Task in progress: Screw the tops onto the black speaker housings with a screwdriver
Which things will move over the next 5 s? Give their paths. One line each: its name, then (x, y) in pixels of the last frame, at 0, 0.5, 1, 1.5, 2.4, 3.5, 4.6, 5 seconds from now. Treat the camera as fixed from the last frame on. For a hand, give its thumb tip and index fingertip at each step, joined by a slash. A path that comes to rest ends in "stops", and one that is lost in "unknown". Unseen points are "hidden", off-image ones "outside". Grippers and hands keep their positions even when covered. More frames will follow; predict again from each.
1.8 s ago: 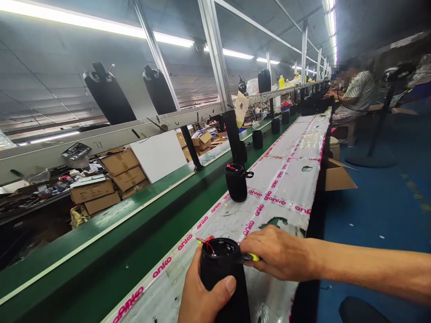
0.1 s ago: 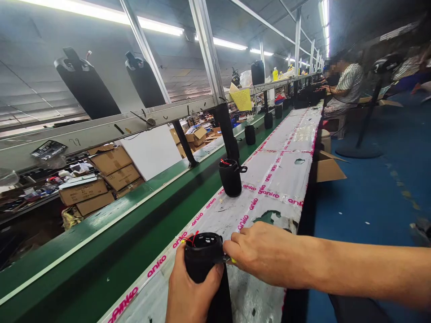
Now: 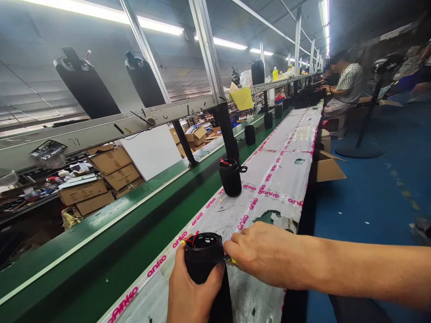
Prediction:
yellow and black utility knife: (246, 262) (245, 261) (242, 259) (243, 259) (244, 263) (249, 260) (251, 248) (247, 254)
left hand: (221, 256)/(199, 241) (220, 256)/(201, 240) (220, 257)/(201, 241) (220, 257)/(202, 241) (219, 259)/(198, 242) (225, 263)/(202, 242) (216, 258)/(197, 241) (212, 259)/(198, 238)
right hand: (245, 255)/(240, 259) (231, 259)/(232, 254) (232, 260)/(235, 257) (232, 261)/(235, 255) (231, 263)/(233, 258) (234, 268)/(240, 258) (234, 255)/(236, 248) (230, 260)/(234, 251)

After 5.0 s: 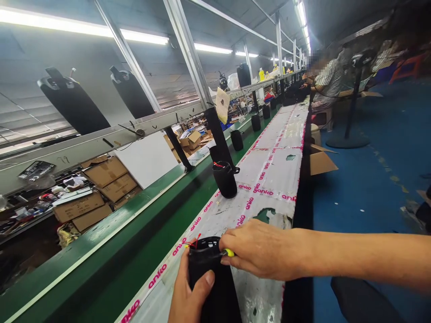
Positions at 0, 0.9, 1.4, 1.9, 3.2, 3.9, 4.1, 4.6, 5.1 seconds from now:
yellow and black utility knife: (242, 255) (249, 262) (249, 265) (250, 250) (251, 266) (247, 267) (247, 267) (249, 268) (246, 273)
left hand: (209, 264)/(196, 244) (226, 271)/(210, 248) (230, 268)/(207, 251) (222, 265)/(201, 243) (225, 268)/(197, 241) (220, 270)/(197, 240) (221, 270)/(197, 240) (224, 268)/(197, 240) (226, 268)/(198, 241)
right hand: (226, 262)/(230, 253) (235, 267)/(240, 261) (248, 266)/(249, 267) (232, 260)/(235, 252) (236, 269)/(240, 260) (230, 272)/(235, 262) (233, 272)/(237, 263) (239, 271)/(241, 264) (247, 269)/(246, 271)

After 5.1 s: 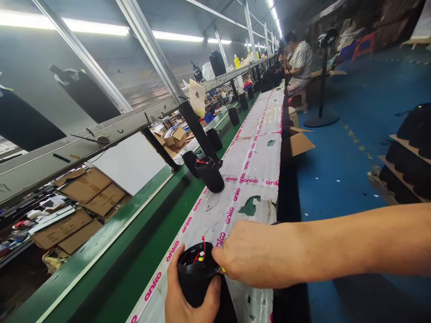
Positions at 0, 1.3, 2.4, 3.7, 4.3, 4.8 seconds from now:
black speaker housing with red wires: (204, 284) (203, 287) (203, 292) (197, 289) (202, 287) (202, 287)
yellow and black utility knife: (234, 270) (236, 265) (238, 257) (228, 273) (229, 265) (224, 264)
left hand: (214, 270)/(185, 247) (208, 270)/(181, 245) (193, 274)/(182, 249) (198, 265)/(166, 258) (188, 262)/(170, 252) (192, 262)/(173, 250)
right hand: (235, 266)/(235, 267) (229, 263)/(229, 261) (217, 267)/(215, 260) (227, 275)/(223, 276) (212, 268)/(217, 268) (212, 267)/(215, 261)

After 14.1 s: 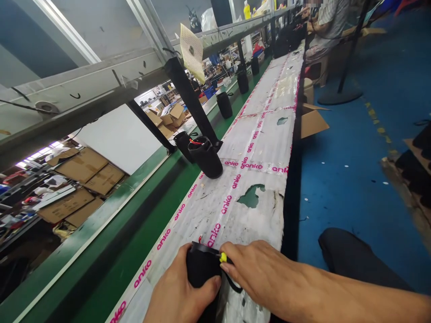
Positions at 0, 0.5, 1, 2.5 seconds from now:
yellow and black utility knife: (238, 265) (238, 262) (238, 264) (244, 258)
black speaker housing with loop strap: (203, 269) (205, 268) (203, 265) (212, 266)
right hand: (226, 266)/(229, 266) (230, 263)/(231, 263) (233, 260)/(230, 261) (233, 259)/(240, 262)

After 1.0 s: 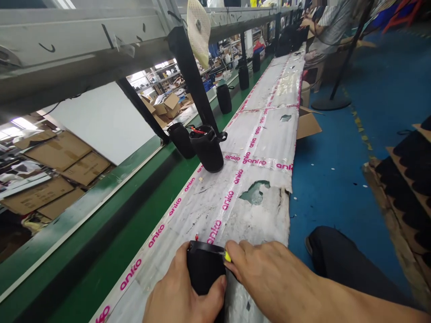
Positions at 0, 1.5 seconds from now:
yellow and black utility knife: (242, 265) (250, 259)
black speaker housing with loop strap: (206, 268) (217, 269)
right hand: (236, 260)/(234, 261) (239, 260)/(246, 263)

